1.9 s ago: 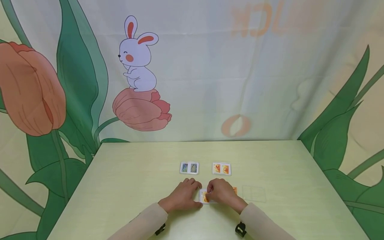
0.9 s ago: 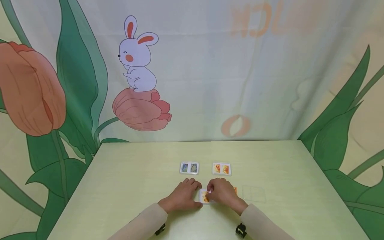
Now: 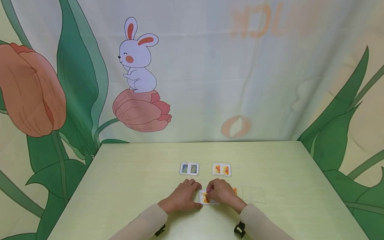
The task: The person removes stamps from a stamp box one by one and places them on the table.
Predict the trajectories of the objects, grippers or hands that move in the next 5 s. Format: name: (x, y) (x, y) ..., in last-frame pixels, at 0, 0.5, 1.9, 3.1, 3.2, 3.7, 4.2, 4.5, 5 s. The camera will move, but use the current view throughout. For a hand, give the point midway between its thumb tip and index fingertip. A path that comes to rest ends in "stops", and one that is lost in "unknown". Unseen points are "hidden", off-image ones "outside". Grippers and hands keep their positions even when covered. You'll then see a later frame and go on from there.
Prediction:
orange and yellow stamp: (206, 198) (205, 198) (205, 198) (205, 197) (205, 197) (206, 197) (210, 193) (217, 190) (227, 186)
right hand: (202, 188) (201, 187) (201, 187) (201, 185) (202, 185) (203, 184) (207, 180) (213, 178) (222, 174)

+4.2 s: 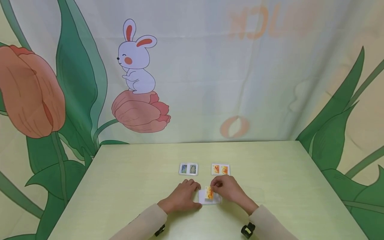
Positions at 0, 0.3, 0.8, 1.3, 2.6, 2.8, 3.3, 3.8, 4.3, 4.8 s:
orange and yellow stamp: (209, 193) (216, 190) (226, 186) (224, 187) stops
left hand: (196, 189) (196, 188) (196, 188) (195, 188) (193, 188) (194, 187) (200, 180) (213, 177) (226, 179) (234, 180)
right hand: (206, 180) (212, 178) (221, 174) (217, 175) (217, 175) (217, 174) (223, 174) (233, 174) (242, 178) (245, 183)

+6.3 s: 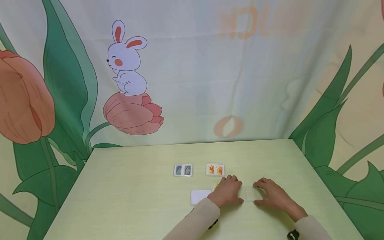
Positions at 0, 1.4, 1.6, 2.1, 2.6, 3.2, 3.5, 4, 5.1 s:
clear plastic lid: (248, 193) (237, 187) (233, 187) (221, 186) (211, 188) (203, 194) stops
left hand: (232, 185) (220, 179) (218, 179) (207, 179) (198, 180) (193, 186) (192, 187) stops
right hand: (243, 186) (232, 179) (230, 179) (219, 179) (211, 181) (204, 186) (203, 187) stops

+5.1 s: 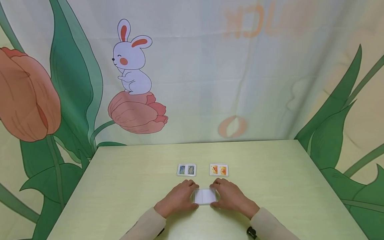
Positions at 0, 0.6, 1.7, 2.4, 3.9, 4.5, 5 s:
white stamp box base: (205, 197) (205, 197) (204, 197) (203, 197) (176, 195) (171, 195) (171, 196)
clear plastic lid: (205, 195) (205, 195) (204, 197) (203, 196) (176, 195) (171, 194) (171, 195)
left hand: (193, 187) (194, 188) (192, 188) (191, 189) (168, 186) (163, 186) (169, 174)
right hand: (204, 188) (205, 188) (204, 189) (205, 188) (182, 187) (177, 187) (186, 174)

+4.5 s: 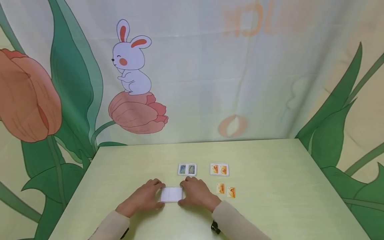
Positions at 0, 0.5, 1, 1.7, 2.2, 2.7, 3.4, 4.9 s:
box with blue-green stamps: (187, 169) (187, 169) (187, 169) (187, 170) (187, 170) (188, 173) (195, 178) (200, 184)
left hand: (164, 186) (170, 174) (174, 166) (176, 164) (178, 164) (179, 167) (184, 172) (189, 178)
right hand: (177, 186) (186, 174) (192, 166) (190, 165) (189, 165) (191, 167) (197, 173) (202, 178)

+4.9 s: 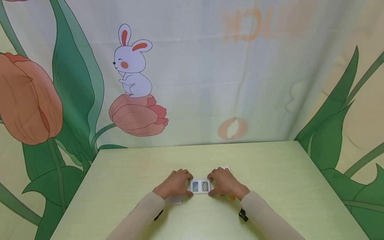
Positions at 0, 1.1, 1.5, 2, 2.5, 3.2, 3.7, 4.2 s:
box with blue-green stamps: (200, 186) (203, 197) (205, 202) (206, 208) stops
left hand: (189, 180) (191, 190) (193, 194) (193, 199) stops
right hand: (202, 180) (205, 189) (208, 193) (208, 198) (206, 196) (200, 199) stops

